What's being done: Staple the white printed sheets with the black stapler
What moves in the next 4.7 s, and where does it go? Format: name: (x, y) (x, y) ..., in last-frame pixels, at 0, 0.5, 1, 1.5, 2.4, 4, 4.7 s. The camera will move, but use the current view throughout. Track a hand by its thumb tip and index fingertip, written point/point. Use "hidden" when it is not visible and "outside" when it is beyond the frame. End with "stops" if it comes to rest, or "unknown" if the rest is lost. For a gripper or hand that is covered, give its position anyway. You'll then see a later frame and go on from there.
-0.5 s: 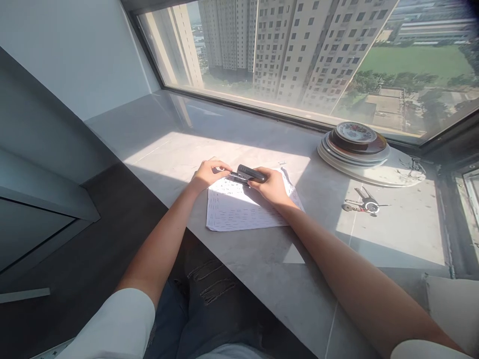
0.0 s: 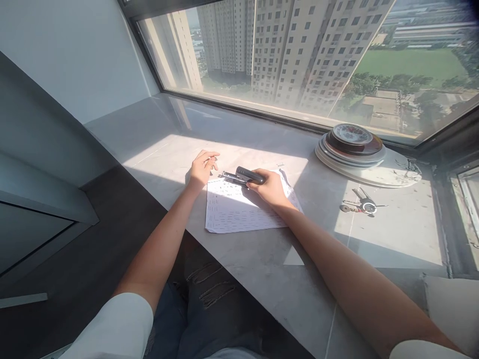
small strip of staples: (215, 158) (225, 167) (227, 169) (226, 171) hidden hidden hidden
left hand: (215, 157)/(221, 158) (226, 169)/(229, 168) (228, 174)/(232, 165) (226, 175)/(231, 168) (226, 172)/(230, 173) (224, 173)/(229, 171) (228, 175)/(232, 175)

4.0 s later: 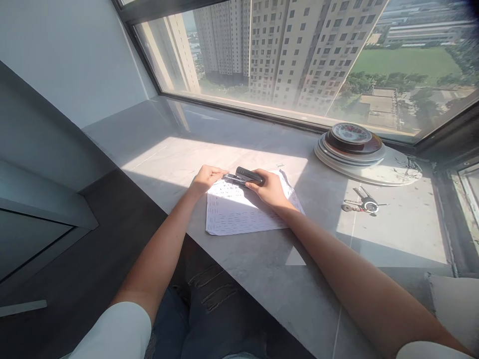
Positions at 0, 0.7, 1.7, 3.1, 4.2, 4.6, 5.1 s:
black stapler: (247, 178) (245, 179) (272, 187) (233, 183) (288, 173) (285, 173) (284, 173)
right hand: (248, 184)/(249, 180) (243, 185)/(243, 179) (274, 173)/(271, 168) (253, 163)/(246, 161) (292, 174)/(286, 166) (291, 166)/(282, 167) (291, 167)/(281, 162)

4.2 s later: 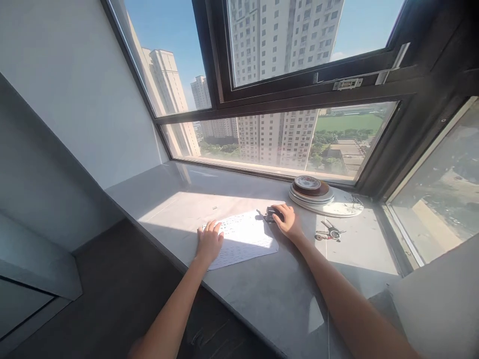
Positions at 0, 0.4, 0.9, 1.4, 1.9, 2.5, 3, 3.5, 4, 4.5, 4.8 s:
black stapler: (274, 214) (271, 214) (270, 215) (269, 217) (269, 214) (271, 203) (251, 225) (259, 220) (259, 222) (258, 212) (257, 213)
left hand: (222, 233)/(222, 224) (254, 221)/(259, 216) (260, 226)/(266, 217) (261, 226)/(266, 215) (261, 226)/(265, 215) (249, 215)/(258, 213) (233, 204)/(235, 201) (245, 204)/(248, 207) (237, 196)/(246, 205) (237, 195)/(247, 204) (244, 202)/(248, 206)
right hand: (275, 215)/(271, 209) (273, 208)/(268, 210) (272, 209)/(266, 206) (265, 213)/(264, 215) (269, 210)/(265, 209) (269, 207)/(275, 205) (252, 230)/(257, 225) (262, 222)/(260, 217) (264, 221)/(258, 213) (266, 217)/(256, 212) (266, 217)/(255, 214)

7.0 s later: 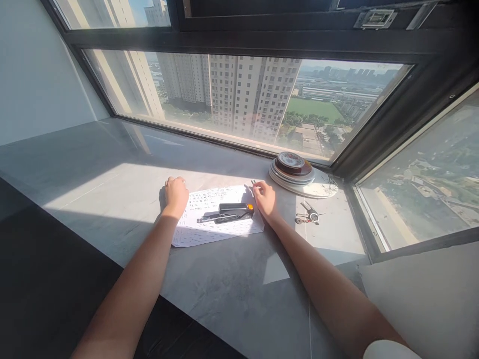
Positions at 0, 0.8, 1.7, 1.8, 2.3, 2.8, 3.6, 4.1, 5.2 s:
black stapler: (234, 211) (238, 198) (239, 198) (239, 198) (244, 195) (238, 210) (222, 224) stops
small strip of staples: (253, 183) (254, 182) (254, 182) (254, 182) (254, 182) (254, 182) (254, 182) (226, 185) hidden
small strip of staples: hidden (212, 183) (222, 195) (221, 196) (221, 192) hidden hidden hidden hidden
left hand: (183, 186)/(188, 185) (213, 183)/(215, 188) (228, 200)/(226, 199) (228, 201)/(226, 199) (220, 193)/(220, 189) (228, 211)/(229, 204) (197, 172)/(202, 180) (101, 179)/(132, 188) (214, 186)/(220, 184)
right hand: (254, 186)/(252, 189) (236, 201)/(241, 198) (236, 202)/(240, 199) (236, 201)/(240, 199) (240, 196)/(244, 194) (235, 217)/(232, 207) (266, 189)/(261, 192) (226, 196)/(224, 183) (243, 188)/(240, 184)

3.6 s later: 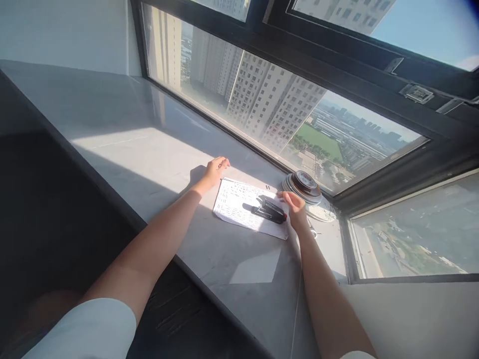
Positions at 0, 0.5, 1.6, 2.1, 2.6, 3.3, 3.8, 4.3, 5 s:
black stapler: (270, 209) (270, 209) (270, 209) (254, 209) (287, 197) (275, 198) (270, 197) (278, 197) (249, 195)
small strip of staples: (267, 186) (243, 179) hidden hidden (207, 165) stops
left hand: (230, 158)/(229, 167) (149, 133)/(168, 151) (236, 176)/(242, 176) (229, 176)/(234, 174) (248, 195)/(253, 189) (256, 211)/(263, 209) (256, 212)/(257, 214) (253, 210)/(259, 207) (240, 165)/(238, 180)
right hand: (284, 194)/(276, 195) (243, 188)/(242, 177) (266, 186)/(260, 182) (246, 213)/(248, 204) (286, 195)/(288, 187) (276, 194)/(269, 194) (264, 196)/(259, 192) (274, 195)/(278, 194) (252, 192)/(249, 194)

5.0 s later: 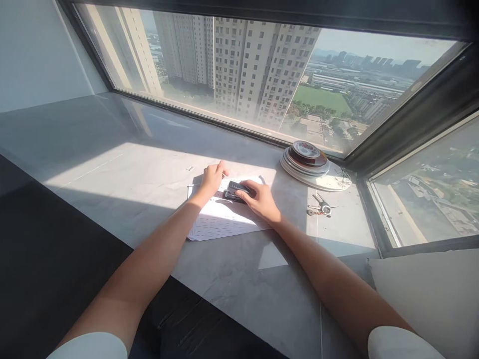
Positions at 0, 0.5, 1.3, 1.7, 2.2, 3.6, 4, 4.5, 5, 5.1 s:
black stapler: (238, 191) (238, 193) (241, 180) (240, 183) (245, 190) (239, 200) (239, 200) (237, 196) stops
small strip of staples: (189, 169) (189, 169) (189, 169) (189, 169) hidden (191, 169) (200, 165) (212, 159) (216, 156) (217, 157)
small strip of staples: hidden hidden hidden hidden (218, 159) hidden (263, 174) (267, 177) stops
left hand: (224, 159)/(227, 175) (210, 152)/(221, 168) (227, 159)/(233, 172) (234, 175)/(234, 177) (220, 154)/(219, 160) (190, 164)/(191, 161) (196, 167)/(197, 167) (215, 160)/(215, 158) stops
right hand: (241, 188)/(240, 189) (256, 174)/(249, 185) (251, 190)/(237, 181) (247, 191)/(235, 186) (242, 194)/(243, 185) (264, 176)/(261, 174) (262, 178)/(257, 178) (239, 203)/(239, 193) (241, 198)/(242, 191) (241, 198)/(242, 191)

